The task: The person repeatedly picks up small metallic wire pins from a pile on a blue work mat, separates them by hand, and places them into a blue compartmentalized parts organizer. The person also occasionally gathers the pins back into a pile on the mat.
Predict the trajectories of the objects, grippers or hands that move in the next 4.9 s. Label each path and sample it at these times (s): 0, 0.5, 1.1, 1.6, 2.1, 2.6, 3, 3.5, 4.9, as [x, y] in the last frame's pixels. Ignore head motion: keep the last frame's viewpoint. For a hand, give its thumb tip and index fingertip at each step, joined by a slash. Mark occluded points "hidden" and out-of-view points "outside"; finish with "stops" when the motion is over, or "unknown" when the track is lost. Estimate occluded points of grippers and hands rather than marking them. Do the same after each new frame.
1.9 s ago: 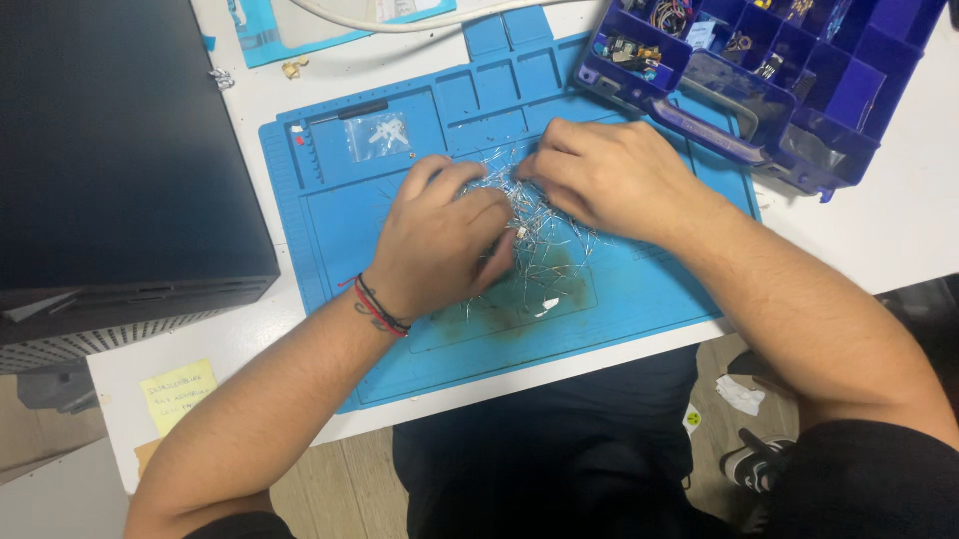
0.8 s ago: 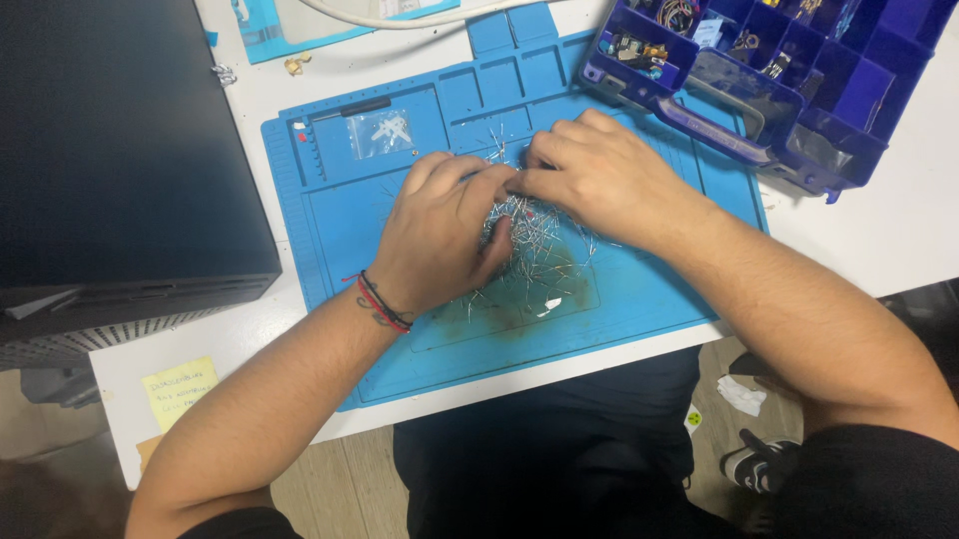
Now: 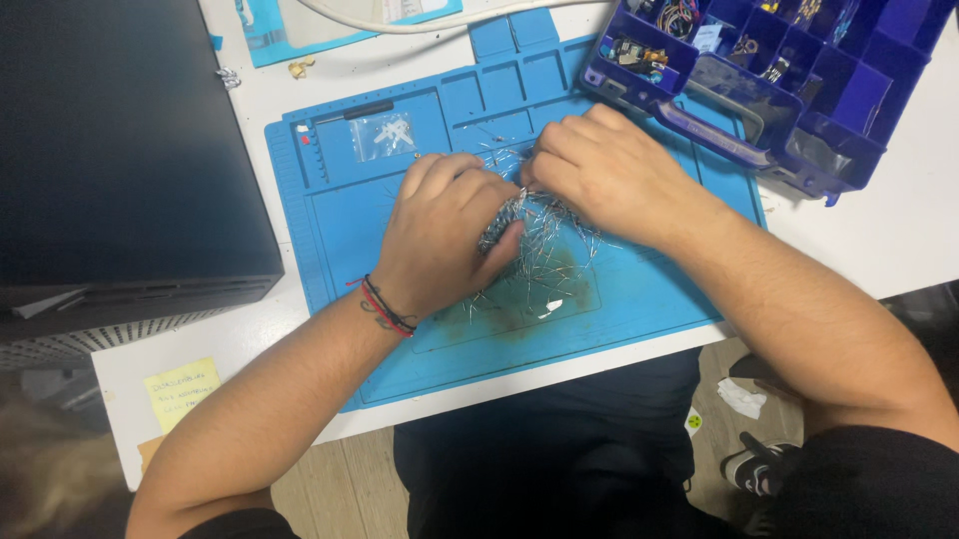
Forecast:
left hand: [519, 228]/[517, 202] [481, 205]/[493, 181] [521, 237]/[528, 203] [518, 231]/[516, 188] [523, 230]/[515, 196] [523, 220]/[517, 207] [521, 215]/[519, 215] [486, 206]/[505, 176] [524, 229]/[528, 216]
right hand: [526, 189]/[552, 185] [540, 181]/[543, 162] [541, 186]/[550, 185] [542, 192]/[554, 192] [530, 193]/[552, 192] [521, 211]/[525, 204] [519, 214]/[526, 206] [522, 209]/[535, 212] [525, 217]/[534, 213]

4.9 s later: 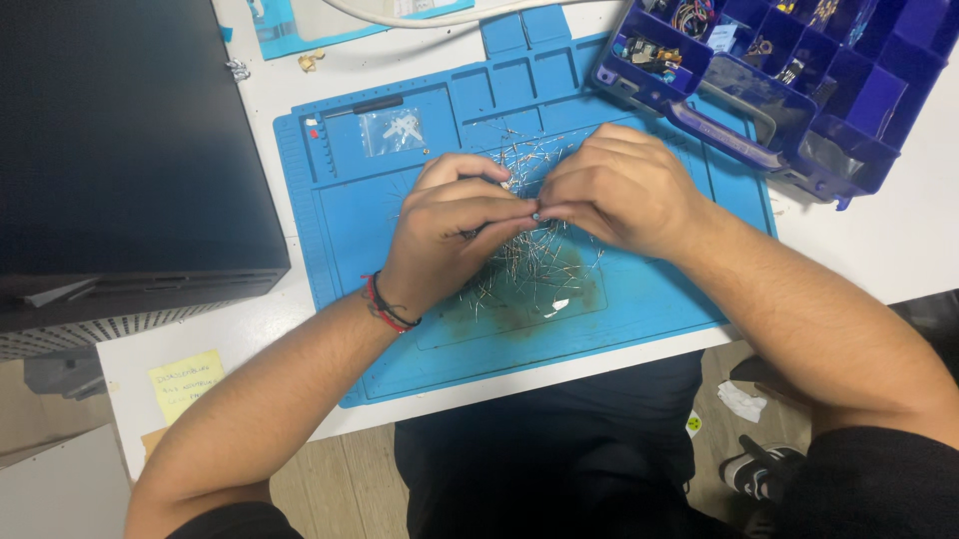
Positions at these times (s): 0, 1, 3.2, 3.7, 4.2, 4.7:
pile of metal wire pins: [530, 244] [530, 244] [530, 244] [529, 225] [519, 227] [530, 236]
left hand: [532, 228]/[537, 215] [528, 223]/[529, 217] [496, 222]/[530, 209] [476, 205]/[504, 202] [469, 207]/[502, 199] [510, 219]/[521, 213]
right hand: [534, 215]/[544, 211] [524, 227]/[533, 217] [713, 83]/[756, 71] [539, 235]/[544, 221] [536, 235]/[547, 220] [540, 216]/[556, 211]

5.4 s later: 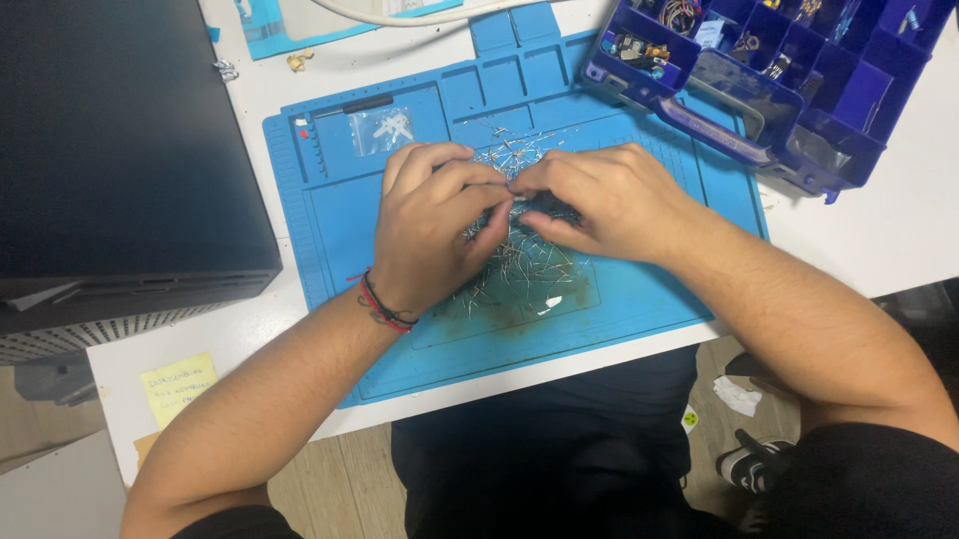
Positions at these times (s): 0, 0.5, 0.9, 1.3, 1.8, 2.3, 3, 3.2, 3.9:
pile of metal wire pins: [517, 240] [517, 240] [517, 240] [517, 240] [479, 228] [486, 229] [513, 239] stops
left hand: [507, 207]/[508, 208] [513, 207]/[514, 202] [511, 211]/[513, 201] [494, 194]/[502, 169] [414, 171]/[408, 149] [444, 175]/[446, 157] [507, 200]/[512, 193] stops
right hand: [528, 217]/[530, 203] [617, 125]/[621, 117] outside outside/[858, 36] [508, 222]/[490, 179] [502, 200]/[511, 195] [536, 182]/[537, 187] stops

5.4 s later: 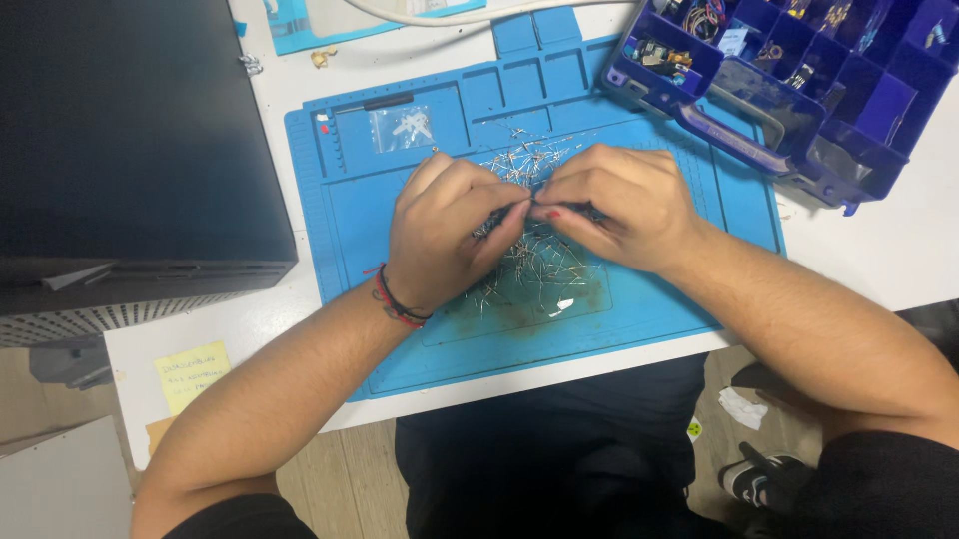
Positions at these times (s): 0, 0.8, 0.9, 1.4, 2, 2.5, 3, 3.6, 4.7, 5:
red LED with wire leads: [548, 213] [555, 216] [557, 216] [555, 218] [539, 213] [536, 208] [539, 200] [557, 189] [913, 68] [942, 42]
right hand: [536, 212]/[540, 212] [541, 213]/[542, 209] [541, 212]/[542, 210] [535, 222]/[537, 216] [545, 205]/[546, 218] [541, 209]/[541, 213] [541, 198]/[541, 204] [546, 192]/[540, 201] [900, 84]/[927, 86] outside/[945, 85]

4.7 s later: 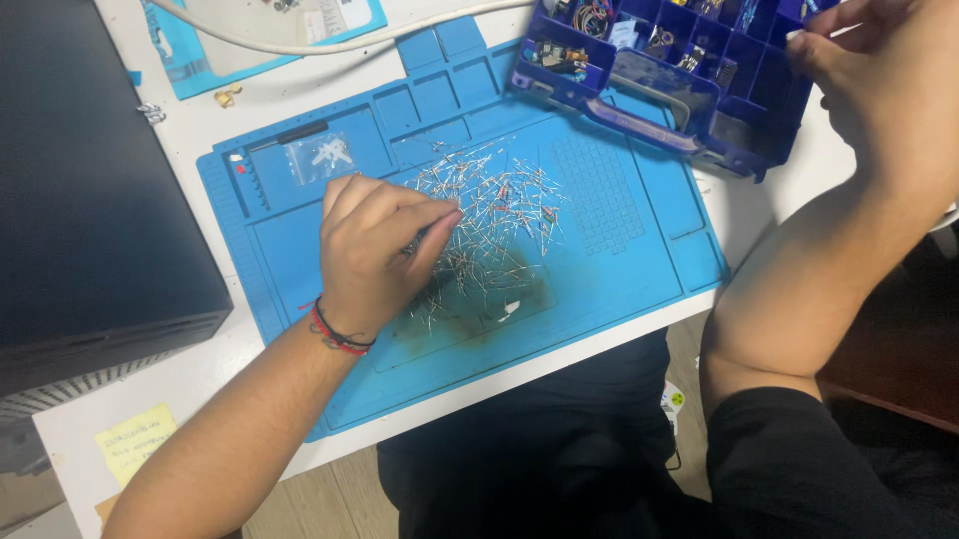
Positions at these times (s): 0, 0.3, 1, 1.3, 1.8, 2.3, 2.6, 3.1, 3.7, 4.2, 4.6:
pile of metal wire pins: [487, 223] [487, 223] [487, 223] [409, 250] [428, 256] stops
red LED with wire leads: [794, 36] [811, 9] [750, 76] stops
thin metal wire pin: hidden hidden hidden hidden [432, 206] [433, 202] [432, 198] [432, 191] [428, 185] [431, 185] [424, 180]
left hand: [458, 218]/[454, 223] [442, 212]/[443, 209] [328, 203]/[344, 159] [311, 177]/[341, 158] [442, 225]/[434, 204] [439, 220]/[442, 195] [448, 222]/[433, 191] [429, 208]/[436, 203] [423, 201]/[431, 197] [431, 203]/[431, 192] [416, 190]/[423, 186]
right hand: [791, 50]/[813, 50] outside/[827, 47] [471, 252]/[449, 204] [442, 260]/[428, 224] [431, 225]/[445, 217] [433, 214]/[431, 200] [433, 203]/[441, 193] [435, 200]/[439, 193] [429, 193]/[435, 184] [432, 187]/[439, 181] [425, 190]/[432, 176]

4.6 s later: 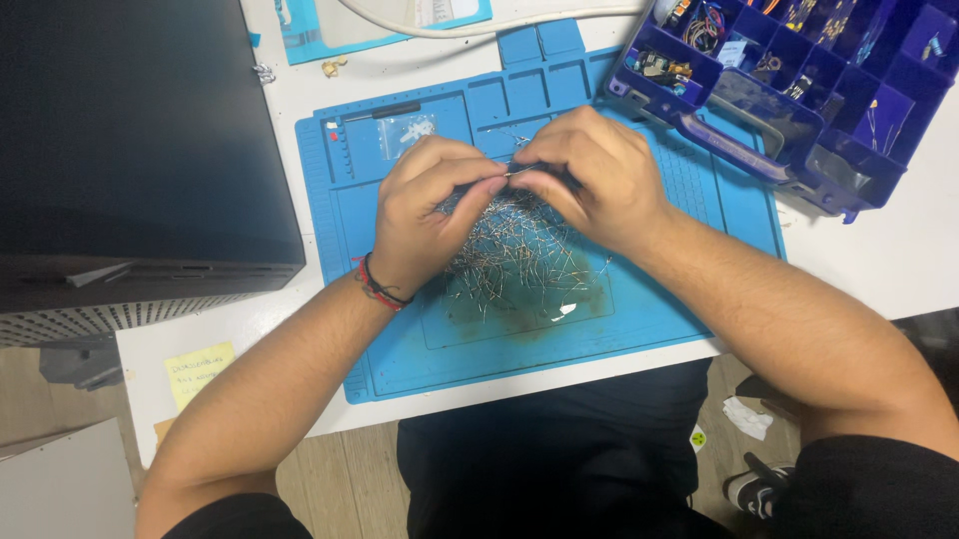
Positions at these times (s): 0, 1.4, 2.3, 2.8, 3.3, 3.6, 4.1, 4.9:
left hand: [501, 181]/[509, 177] [506, 182]/[509, 178] [504, 181]/[499, 189] [501, 180]/[500, 186] [501, 181]/[501, 188] [503, 184]/[502, 191] [506, 187]/[502, 183] [475, 171]/[491, 175]
right hand: [511, 181]/[519, 169] [514, 174]/[518, 171] [517, 181]/[521, 176] [517, 184]/[519, 182] [517, 184]/[517, 182] [519, 185]/[518, 187] [506, 209]/[512, 149] [499, 223]/[509, 141]

